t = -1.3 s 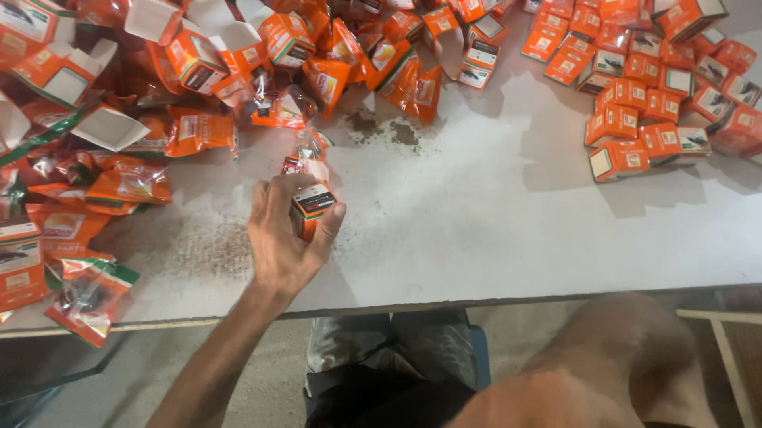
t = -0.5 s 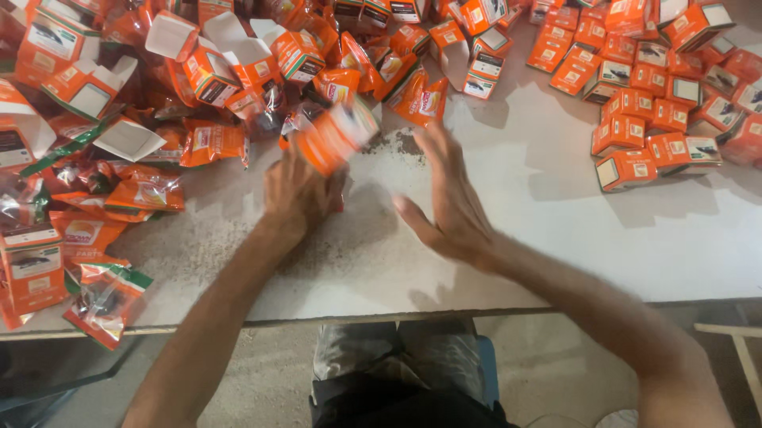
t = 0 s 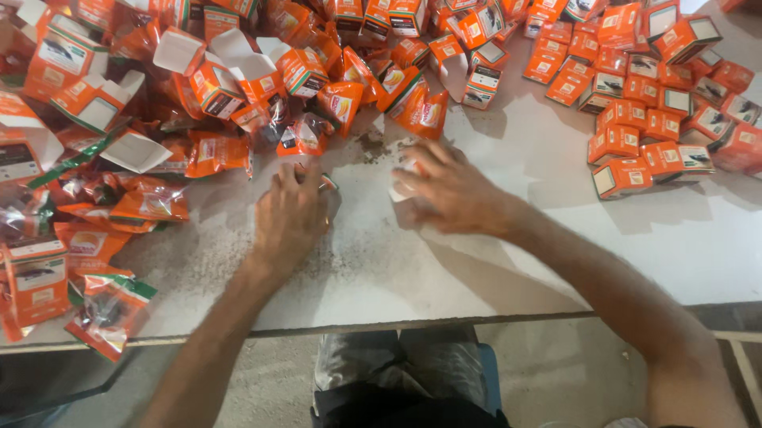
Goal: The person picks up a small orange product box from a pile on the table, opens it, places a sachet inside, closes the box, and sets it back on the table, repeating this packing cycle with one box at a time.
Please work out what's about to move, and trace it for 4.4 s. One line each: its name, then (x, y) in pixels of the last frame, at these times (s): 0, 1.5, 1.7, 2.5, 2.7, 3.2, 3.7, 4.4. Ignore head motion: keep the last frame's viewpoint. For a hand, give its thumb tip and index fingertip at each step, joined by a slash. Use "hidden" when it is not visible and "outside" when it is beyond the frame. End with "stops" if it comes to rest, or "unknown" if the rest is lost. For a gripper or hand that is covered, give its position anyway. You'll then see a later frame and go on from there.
small orange product box: (408, 196) (406, 229) (398, 229) (389, 223) (395, 228) (400, 233) (401, 234) (542, 82)
small orange product box: (258, 74) (258, 74) (258, 74) (258, 74) (258, 74) (258, 74) (258, 74) (302, 66)
orange and clear sachet: (324, 190) (417, 238) (416, 237) (391, 226) (399, 230) hidden hidden hidden
left hand: (325, 196)/(317, 166) (400, 259)/(409, 225) (399, 245)/(398, 223) (397, 233)/(399, 215) (373, 232)/(398, 219) (391, 243)/(402, 218) (396, 260)/(400, 243) (326, 123)/(337, 115)
right hand: (411, 216)/(393, 169) (411, 255)/(406, 219) (407, 256)/(409, 224) (405, 265)/(403, 219) (409, 257)/(400, 217) (406, 254)/(420, 240) (408, 257)/(419, 220) (415, 228)/(445, 168)

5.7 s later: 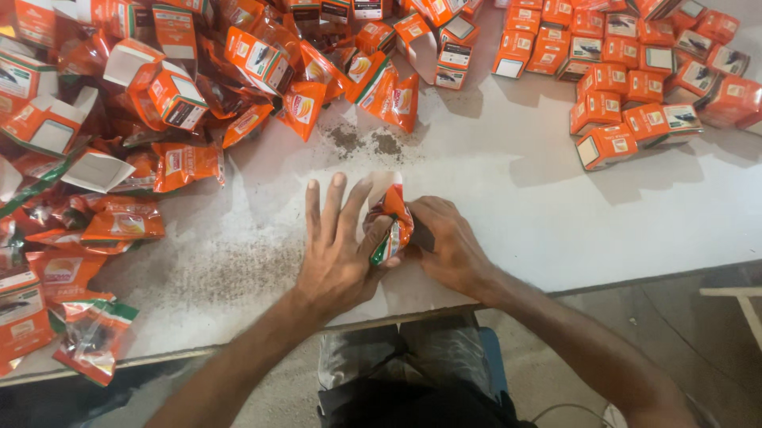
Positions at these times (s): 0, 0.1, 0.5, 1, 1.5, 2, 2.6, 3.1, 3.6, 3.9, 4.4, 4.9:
small orange product box: (393, 220) (400, 228) (400, 224) (399, 222) (394, 229) (384, 225) (375, 228) (383, 232) (387, 232) (392, 234) (462, 119) (492, 72)
small orange product box: (258, 57) (258, 57) (258, 57) (258, 57) (258, 57) (258, 57) (258, 57) (258, 57) (258, 57) (258, 57) (258, 57) (421, 189)
left hand: (402, 256)/(387, 214) (404, 255)/(388, 215) (386, 213)/(380, 204) (388, 246)/(383, 212) (379, 227)/(379, 205) (378, 216)/(381, 202) (362, 214)/(384, 208) (389, 221)/(393, 206) (388, 246)/(392, 228) (383, 256)/(385, 245) (289, 133)/(306, 84) (404, 155)/(410, 132)
right hand: (402, 253)/(398, 209) (399, 251)/(398, 206) (397, 250)/(400, 205) (400, 250)/(409, 198) (392, 249)/(394, 200) (396, 248)/(410, 199) (404, 249)/(385, 213) (395, 253)/(400, 222) (396, 251)/(419, 216) (398, 252)/(414, 214) (431, 192)/(444, 138) (423, 211)/(433, 156)

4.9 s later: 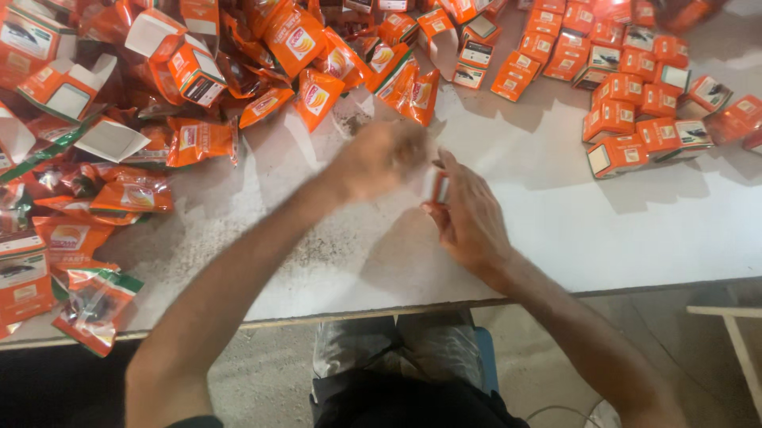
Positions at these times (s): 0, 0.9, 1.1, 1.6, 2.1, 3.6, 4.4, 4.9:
small orange product box: (436, 184) (408, 209) (405, 205) (402, 199) (394, 203) (502, 99) stops
small orange product box: (156, 37) (156, 37) (156, 37) (156, 37) (156, 37) (156, 37) (412, 197) (413, 214)
orange and clear sachet: (416, 95) (400, 212) (400, 209) (397, 197) (391, 202) hidden hidden hidden
orange and clear sachet: (317, 99) (317, 99) (317, 99) (317, 99) (317, 99) (317, 99) (328, 111) (397, 213)
left hand: (418, 150)/(426, 128) (396, 236)/(400, 199) (410, 229)/(405, 207) (390, 197)/(386, 174) (384, 205)/(390, 190) (180, 61)/(153, 27) (335, 130)/(329, 103) (379, 225)/(388, 208)
right hand: (431, 207)/(446, 154) (402, 235)/(406, 200) (405, 234)/(398, 192) (405, 228)/(409, 185) (413, 228)/(402, 188) (415, 194)/(439, 144) (404, 224)/(416, 168) (402, 234)/(402, 196)

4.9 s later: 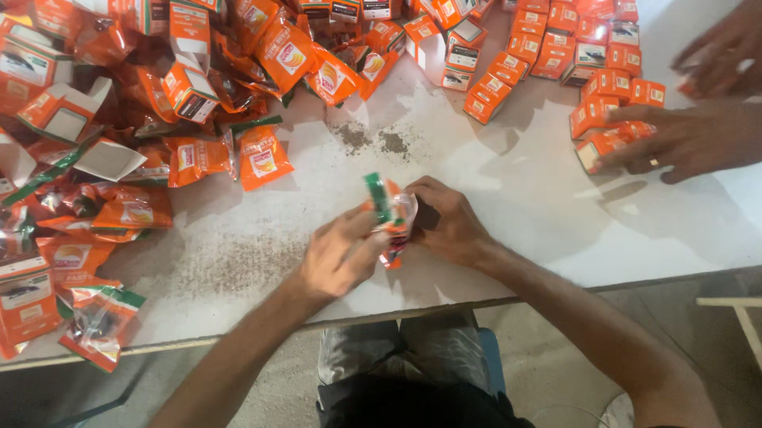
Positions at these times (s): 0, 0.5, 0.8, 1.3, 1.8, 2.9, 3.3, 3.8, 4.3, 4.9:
small orange product box: (408, 216) (397, 209) (400, 202) (399, 201) (390, 207) (405, 186) (437, 86) stops
small orange product box: (190, 30) (190, 30) (190, 30) (190, 30) (190, 30) (190, 30) (269, 72) (386, 197) (387, 205) (394, 208)
small orange product box: (189, 93) (189, 93) (189, 93) (189, 93) (189, 93) (189, 93) (186, 66) (259, 127) stops
orange and clear sachet: (391, 216) (391, 204) (396, 205) (396, 202) (387, 205) hidden hidden hidden hidden hidden
orange and clear sachet: (262, 155) (262, 155) (262, 155) (262, 155) (262, 155) (262, 155) (265, 145) (266, 139) (287, 157) (393, 216)
left hand: (374, 229)/(381, 212) (395, 226)/(396, 201) (393, 197)/(393, 186) (394, 195)/(385, 183) (375, 191)/(382, 193) (356, 209)/(361, 184) (299, 150)/(298, 117) (288, 149)/(251, 118) (303, 168)/(290, 146) (384, 229)/(390, 194)
right hand: (399, 237)/(397, 200) (396, 239)/(396, 186) (397, 236)/(402, 179) (399, 234)/(416, 172) (405, 234)/(394, 199) (407, 196)/(416, 153) (383, 215)/(398, 146) (386, 223)/(398, 173) (389, 227)/(399, 185) (393, 230)/(397, 194)

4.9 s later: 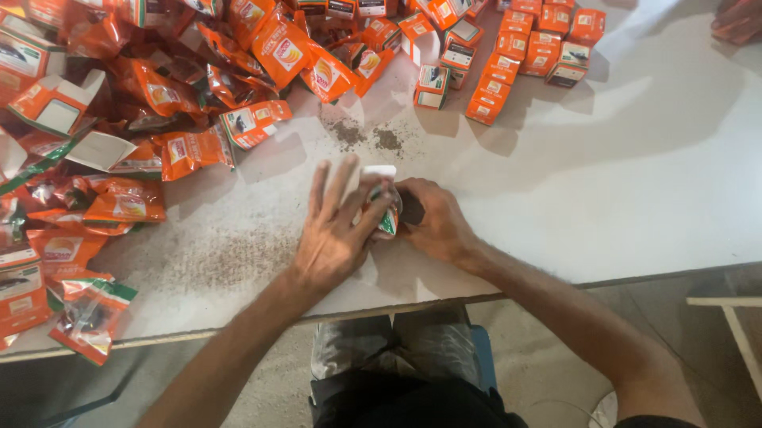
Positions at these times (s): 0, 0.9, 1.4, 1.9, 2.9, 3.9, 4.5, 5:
small orange product box: (387, 206) (375, 201) (378, 204) (376, 205) (376, 159) hidden hidden hidden
small orange product box: (254, 124) (254, 124) (254, 124) (254, 124) (254, 124) (397, 174) (393, 209) (387, 199)
orange and clear sachet: (383, 212) (372, 201) (376, 208) hidden hidden hidden hidden hidden
orange and clear sachet: (327, 75) (327, 75) (327, 75) (327, 75) (327, 75) (328, 68) (367, 209) (378, 199)
left hand: (377, 226)/(384, 192) (368, 205)/(372, 189) (361, 197)/(369, 193) (366, 196)/(365, 191) (364, 207)/(356, 183) (345, 103)/(336, 70) (353, 221)/(355, 211) (387, 216)/(382, 198)
right hand: (387, 228)/(390, 192) (384, 231)/(380, 193) (380, 232)/(385, 207) (383, 232)/(388, 210) (380, 179)/(373, 131) (391, 200)/(401, 152) (391, 230)/(388, 189) (389, 221)/(398, 180)

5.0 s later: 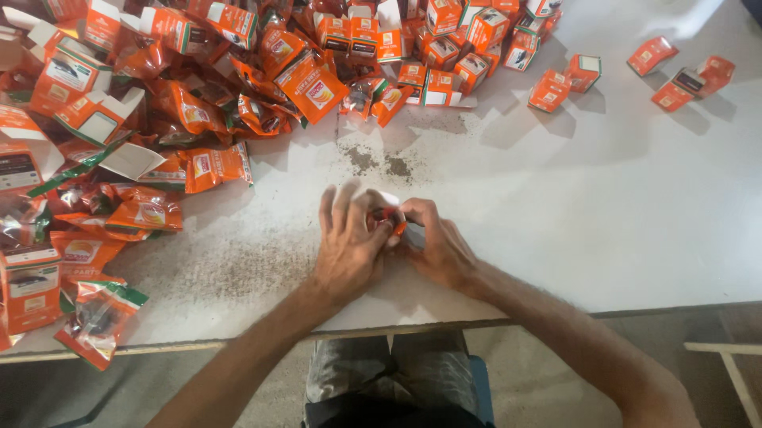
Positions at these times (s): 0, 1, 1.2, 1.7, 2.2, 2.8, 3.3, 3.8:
small orange product box: (395, 224) (384, 222) (385, 224) (397, 225) (407, 201) (554, 64) stops
small orange product box: (443, 89) (443, 89) (443, 89) (443, 89) (443, 89) (471, 131) (398, 197) (395, 214)
orange and clear sachet: (389, 102) (389, 102) (389, 102) (389, 102) (389, 102) (389, 102) (398, 107) (363, 199)
left hand: (393, 240)/(390, 222) (377, 210)/(377, 207) (381, 211)/(381, 201) (385, 235)/(380, 223) (398, 231)/(400, 209) (454, 155)/(463, 111) (383, 121)/(410, 89) (368, 206)/(367, 172)
right hand: (394, 246)/(406, 206) (389, 244)/(391, 221) (389, 243)/(400, 222) (394, 244)/(410, 209) (410, 216)/(427, 168) (442, 180)/(453, 148) (402, 224)/(407, 183) (393, 239)/(400, 209)

